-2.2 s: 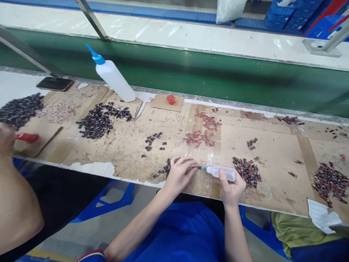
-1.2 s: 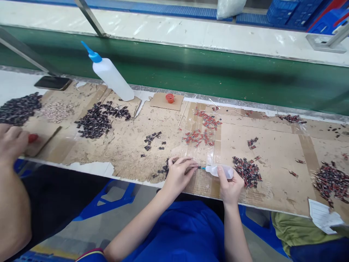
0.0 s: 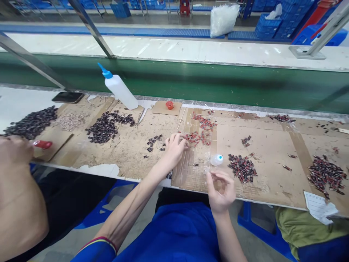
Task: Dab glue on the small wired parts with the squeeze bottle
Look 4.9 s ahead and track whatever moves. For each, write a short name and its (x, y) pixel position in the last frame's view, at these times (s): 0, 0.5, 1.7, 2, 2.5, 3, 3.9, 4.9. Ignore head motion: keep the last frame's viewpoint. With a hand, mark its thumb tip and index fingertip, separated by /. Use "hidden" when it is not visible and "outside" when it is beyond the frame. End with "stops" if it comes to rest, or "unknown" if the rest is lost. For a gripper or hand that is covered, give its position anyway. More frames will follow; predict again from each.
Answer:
small squeeze bottle with blue tip: (216, 159) (216, 159) (216, 159) (216, 159) (216, 159) (220, 162) (230, 166) (213, 168)
small black plastic part: hidden hidden hidden hidden hidden (177, 164) hidden (194, 167)
left hand: (185, 145)/(188, 147) (193, 165)/(197, 163) (194, 171)/(199, 170) (195, 170)/(199, 171) (174, 157)/(178, 155) (167, 156)/(170, 158) (181, 165)/(185, 167) (188, 166)/(192, 161)
right hand: (207, 174)/(214, 175) (203, 169)/(203, 167) (199, 172)/(197, 170) (199, 172)/(200, 167) (230, 170)/(235, 164) (211, 164)/(220, 161) (229, 164)/(229, 164) (208, 165)/(208, 170)

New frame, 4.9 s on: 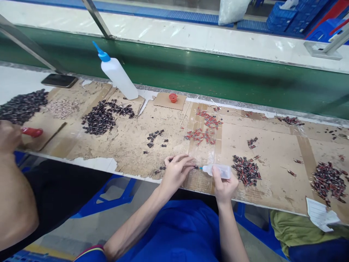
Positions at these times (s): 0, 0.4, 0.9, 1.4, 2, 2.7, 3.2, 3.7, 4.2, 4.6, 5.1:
small squeeze bottle with blue tip: (218, 170) (215, 170) (216, 170) (217, 170) (226, 161) (221, 159) stops
small black plastic part: (196, 167) (197, 167) (197, 167) (197, 167) (196, 166) (196, 166) (196, 167) (196, 167) (200, 171) (201, 174) (203, 174)
small red wired part: hidden hidden hidden hidden hidden hidden (198, 167) (207, 168) (203, 169) (203, 172) (205, 172)
left hand: (191, 166)/(194, 160) (191, 165)/(196, 164) (192, 166)/(195, 165) (192, 166)/(195, 165) (187, 151)/(190, 150) (193, 142)/(194, 144) (196, 165)/(198, 166) (193, 167)/(197, 167) (194, 169)/(199, 172) (199, 173)/(202, 174) (200, 176)/(205, 174)
right hand: (212, 167)/(211, 172) (210, 166)/(210, 173) (211, 166)/(210, 172) (213, 166)/(211, 172) (218, 162)/(232, 162) (214, 175)/(226, 173) (199, 171)/(199, 166) (211, 171)/(207, 168) (203, 173)/(201, 170) (203, 175)/(201, 172) (206, 178)/(203, 173)

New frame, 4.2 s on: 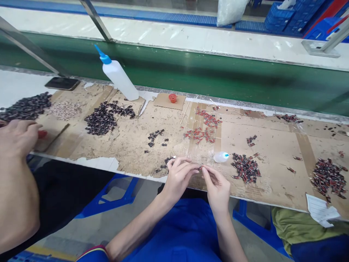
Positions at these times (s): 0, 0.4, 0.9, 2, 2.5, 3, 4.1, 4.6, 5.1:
small squeeze bottle with blue tip: (221, 156) (221, 156) (221, 156) (220, 155) (229, 168) (226, 168) (218, 165) (217, 165) (231, 162)
left hand: (194, 167)/(199, 169) (199, 170)/(202, 172) (200, 173)/(204, 171) (173, 158)/(175, 161) (180, 153)/(185, 153) (194, 164)/(197, 158) stops
right hand: (203, 170)/(201, 168) (203, 172)/(201, 169) (206, 175)/(203, 170) (214, 158)/(221, 153) (227, 169)/(225, 165) (224, 165)/(222, 165) (215, 161)/(214, 167) (215, 160)/(213, 167) (226, 162)/(232, 161)

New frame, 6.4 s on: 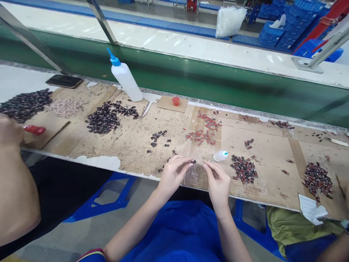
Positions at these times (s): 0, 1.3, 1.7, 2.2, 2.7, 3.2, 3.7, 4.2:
small squeeze bottle with blue tip: (220, 156) (220, 156) (220, 156) (219, 156) (234, 168) (225, 167) (221, 166) (222, 166)
small black plastic part: (194, 162) (197, 177) hidden hidden hidden hidden hidden hidden
small red wired part: (202, 163) (198, 175) hidden hidden hidden hidden hidden hidden
left hand: (192, 164)/(195, 161) (193, 177)/(197, 176) (191, 162)/(196, 155) (177, 148)/(181, 151) (201, 161)/(203, 160) (199, 162)/(201, 162) stops
right hand: (204, 165)/(201, 163) (200, 180)/(196, 173) (240, 180)/(239, 173) (215, 160)/(221, 155) (227, 169)/(231, 161) (219, 163)/(218, 164) (215, 162)/(214, 166) (216, 162)/(215, 167)

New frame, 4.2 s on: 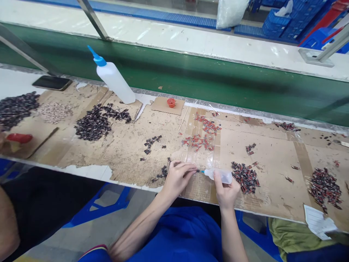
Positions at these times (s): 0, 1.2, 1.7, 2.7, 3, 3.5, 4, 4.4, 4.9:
small squeeze bottle with blue tip: (220, 175) (224, 163) stops
small black plastic part: (198, 171) (196, 170) (197, 171) (200, 173) (201, 175) (202, 180) (202, 176) (202, 177) hidden
small red wired part: hidden hidden (210, 173) (203, 171) (202, 174) (203, 179) (203, 175) (203, 177) hidden
left hand: (195, 170)/(197, 170) (197, 149)/(198, 151) (210, 173)/(210, 175) (198, 173)/(200, 173) (199, 176)/(200, 176) (201, 184)/(203, 181) (199, 179)/(203, 177) (198, 179)/(202, 178) (187, 168)/(190, 162)
right hand: (214, 172)/(212, 175) (215, 165)/(236, 159) (207, 177)/(210, 173) (203, 174)/(202, 173) (203, 176)/(202, 175) (205, 181)/(203, 179) (203, 182)/(201, 176) (203, 182)/(202, 176) (240, 181)/(242, 175)

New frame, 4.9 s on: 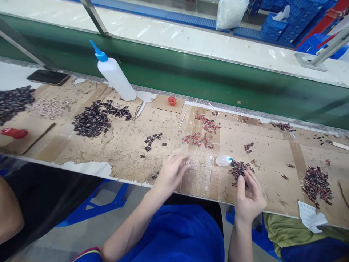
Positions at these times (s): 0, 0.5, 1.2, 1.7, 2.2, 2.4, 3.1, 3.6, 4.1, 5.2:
small squeeze bottle with blue tip: (224, 160) (225, 164) (224, 171) (218, 169) (219, 169) (218, 170) (222, 162) stops
left hand: (188, 165)/(191, 159) (169, 159)/(172, 162) (192, 168)/(196, 164) (193, 166)/(196, 166) (193, 166)/(197, 166) (193, 166)/(197, 166) (184, 148)/(187, 148) (182, 140)/(187, 142) (199, 176)/(202, 180) (198, 173)/(201, 174)
right hand: (239, 177)/(241, 172) (217, 164)/(226, 163) (223, 166)/(221, 168) (214, 164)/(213, 170) (216, 164)/(214, 169) (215, 163)/(214, 170) (216, 163)/(230, 162) (218, 181)/(231, 181) (203, 179)/(200, 178) (204, 176)/(202, 174)

